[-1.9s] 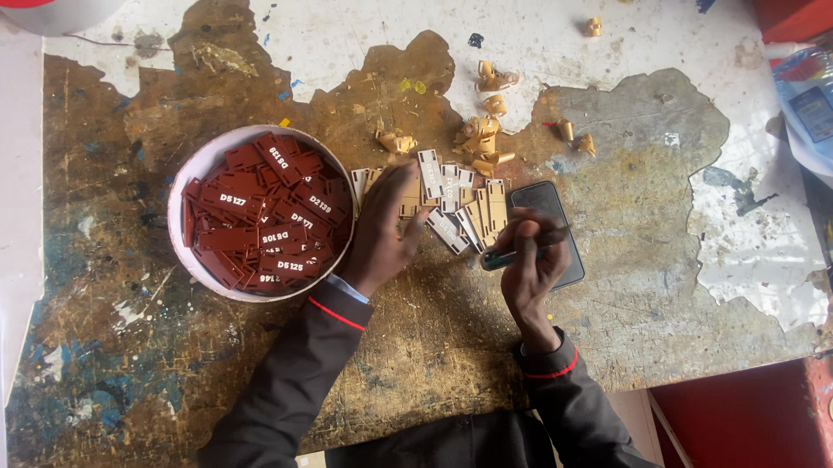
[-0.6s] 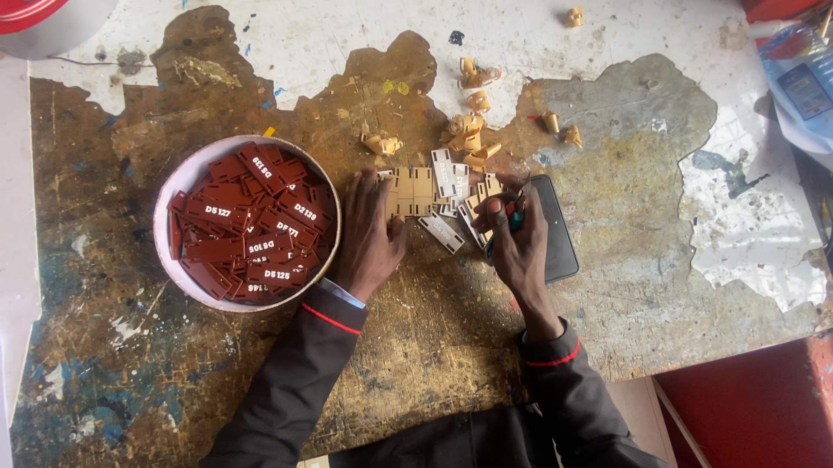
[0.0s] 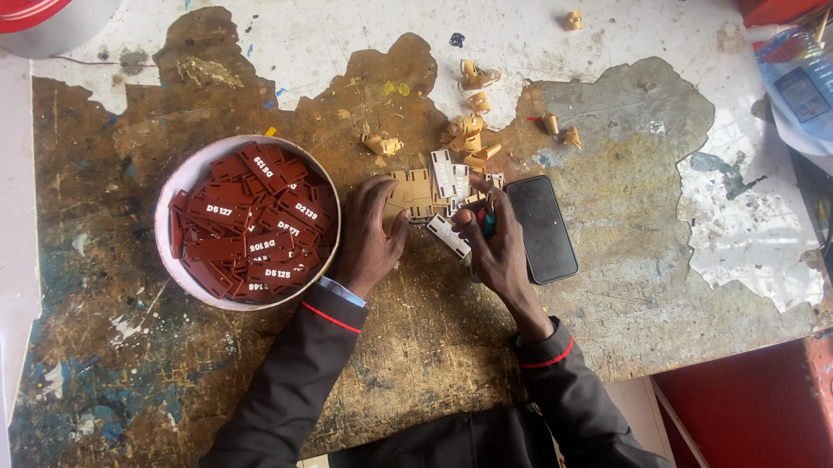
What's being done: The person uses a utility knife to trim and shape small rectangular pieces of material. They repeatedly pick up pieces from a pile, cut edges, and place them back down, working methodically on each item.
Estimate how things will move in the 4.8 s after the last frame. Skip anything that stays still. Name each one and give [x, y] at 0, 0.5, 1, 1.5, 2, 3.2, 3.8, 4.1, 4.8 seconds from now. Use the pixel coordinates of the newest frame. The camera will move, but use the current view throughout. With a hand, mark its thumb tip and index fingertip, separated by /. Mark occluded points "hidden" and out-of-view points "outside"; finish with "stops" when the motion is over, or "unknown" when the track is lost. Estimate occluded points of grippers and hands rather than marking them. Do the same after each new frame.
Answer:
teal utility knife: [487, 224] [491, 160] hidden hidden hidden [445, 274] [442, 269] [444, 272] [443, 279]
small paper-backed rectangular tag: hidden hidden hidden hidden hidden [395, 244] [393, 217] stops
crumpled wad of tan backing paper: [381, 144] [381, 144] [381, 144] [379, 68] stops
bunch of curled tan paper scraps: [466, 135] [465, 136] [454, 92] [460, 97] stops
left hand: [404, 214]/[398, 183] [407, 216]/[400, 185] [406, 215]/[399, 186] [403, 215]/[397, 188] [404, 215]/[393, 184] [399, 210]/[396, 206] [401, 210]/[404, 201] [405, 216]/[409, 205] [406, 218]/[412, 210]
right hand: [464, 213]/[475, 182] [477, 167]/[474, 140] [459, 132]/[463, 95] [409, 118]/[405, 80] [482, 135]/[486, 92] [438, 216]/[422, 225] [416, 213]/[414, 225] [411, 217]/[412, 229] [413, 224]/[416, 236]

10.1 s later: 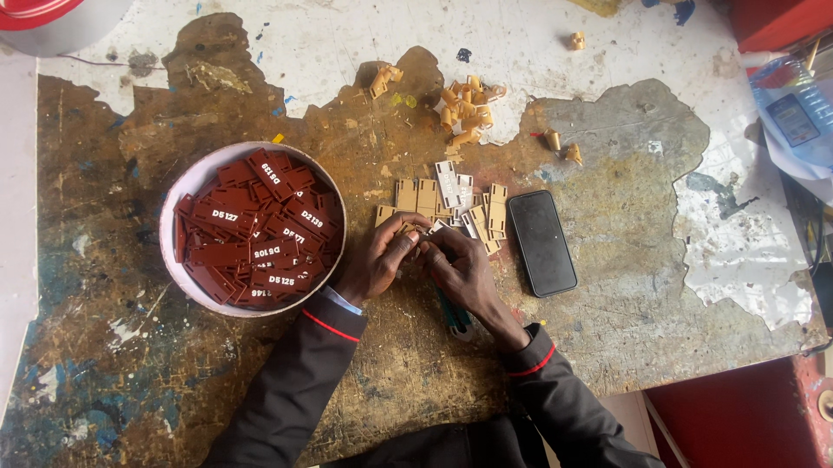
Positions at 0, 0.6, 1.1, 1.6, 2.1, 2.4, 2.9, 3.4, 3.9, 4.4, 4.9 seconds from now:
teal utility knife: [448, 298] [449, 303] [450, 298] [450, 282] [455, 277] [456, 275] [455, 276] [454, 278] [455, 275] [462, 271] [466, 267]
small paper-backed rectangular tag: [410, 234] [404, 239] [398, 237] [393, 240] [423, 250] [428, 254] [429, 252] [419, 251] [405, 248] [396, 231] [394, 228]
left hand: [413, 230]/[427, 223] [408, 235]/[422, 218] [401, 231]/[414, 220] [391, 223]/[419, 226] [417, 238]/[441, 232] [417, 240]/[435, 234] [421, 239]/[439, 237] [413, 229]/[434, 236] [410, 223]/[431, 231] [395, 211]/[417, 209] [388, 205]/[411, 203]
right hand: [422, 244]/[417, 255] [419, 249]/[416, 259] [419, 248]/[414, 259] [435, 238]/[433, 232] [427, 247]/[437, 230] [424, 249]/[435, 242] [433, 248]/[440, 243] [424, 253]/[429, 247] [430, 255]/[433, 251] [424, 258]/[428, 257] [431, 254]/[439, 255]

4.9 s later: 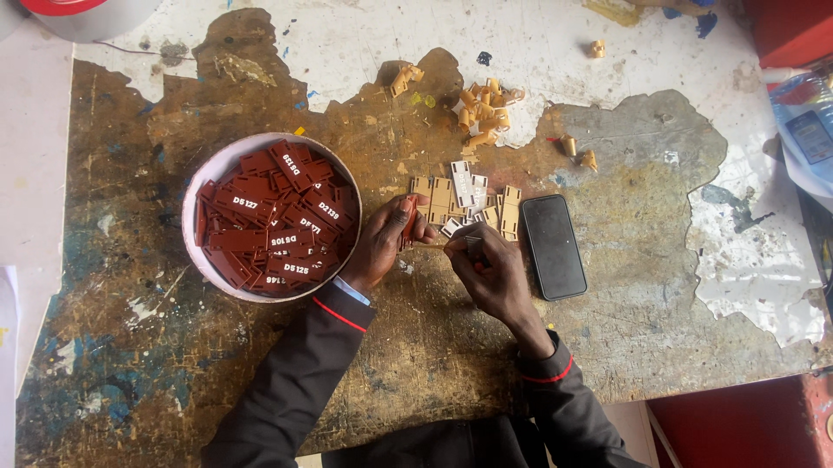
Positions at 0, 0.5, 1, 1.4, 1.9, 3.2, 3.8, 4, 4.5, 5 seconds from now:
teal utility knife: [480, 264] [506, 265] [521, 246] [505, 248] [468, 259] [454, 282] stops
curled strip of tan backing paper: [431, 246] [483, 231] [494, 153] stops
left hand: [405, 201]/[428, 200] [408, 203]/[425, 198] [410, 205]/[423, 199] [425, 216]/[421, 202] [426, 219]/[427, 216] [434, 230]/[438, 235] [437, 229]/[443, 235] [438, 230]/[443, 236] [437, 230]/[440, 235] [433, 230]/[435, 238]
right hand: [446, 250]/[454, 251] [495, 223]/[501, 217] [545, 203]/[556, 190] [506, 221]/[507, 201] [471, 228]/[456, 224] [441, 240]/[432, 249] [442, 241]/[435, 252] stops

